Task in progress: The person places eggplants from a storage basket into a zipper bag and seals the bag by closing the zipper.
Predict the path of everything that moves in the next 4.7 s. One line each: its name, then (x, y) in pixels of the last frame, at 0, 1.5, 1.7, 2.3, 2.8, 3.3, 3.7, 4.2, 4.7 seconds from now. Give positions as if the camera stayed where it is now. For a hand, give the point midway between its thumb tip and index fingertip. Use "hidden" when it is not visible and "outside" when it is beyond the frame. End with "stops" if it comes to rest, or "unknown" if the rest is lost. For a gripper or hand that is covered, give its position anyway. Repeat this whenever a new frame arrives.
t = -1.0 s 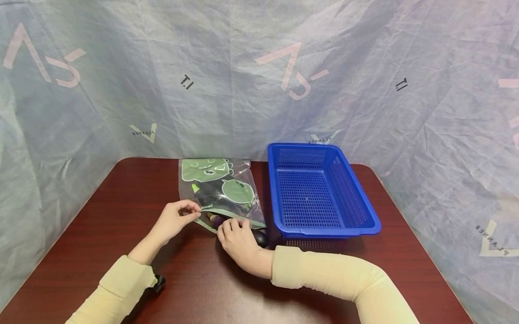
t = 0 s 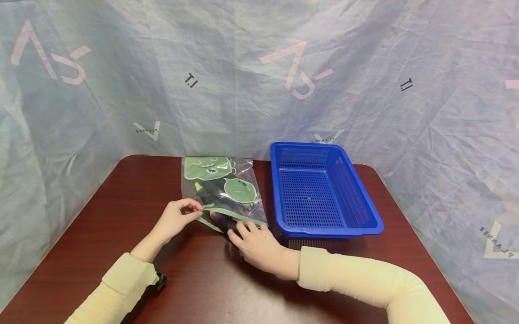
dark purple eggplant with brownish stem: (236, 228) (231, 227) (229, 225) (226, 219) (226, 217) (226, 217) (224, 212) (222, 206) (221, 203)
right hand: (236, 242) (240, 241) (236, 239) (232, 231) (239, 232) (237, 234) (228, 228) (221, 223) (219, 222)

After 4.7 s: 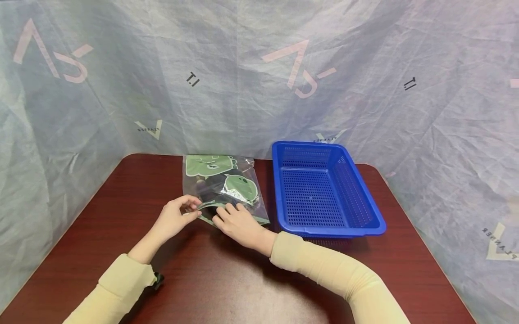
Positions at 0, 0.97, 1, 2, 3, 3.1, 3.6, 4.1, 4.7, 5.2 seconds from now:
left hand: (201, 209) (179, 217) (179, 217) (179, 217) (179, 216) (179, 216) (178, 216) (178, 215) (199, 220) (197, 220)
right hand: (220, 221) (202, 224) (201, 223) (183, 215) (189, 217) (193, 217) (205, 218) (216, 217) stops

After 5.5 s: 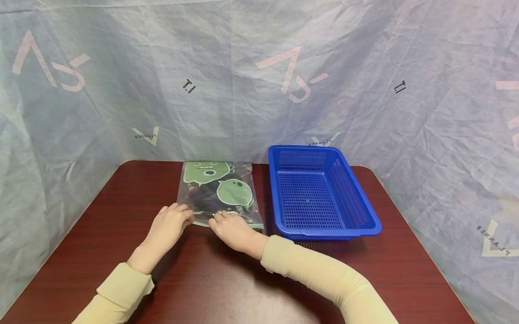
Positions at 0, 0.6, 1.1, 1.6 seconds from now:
right hand: (217, 225) (227, 226) (235, 225) (242, 227)

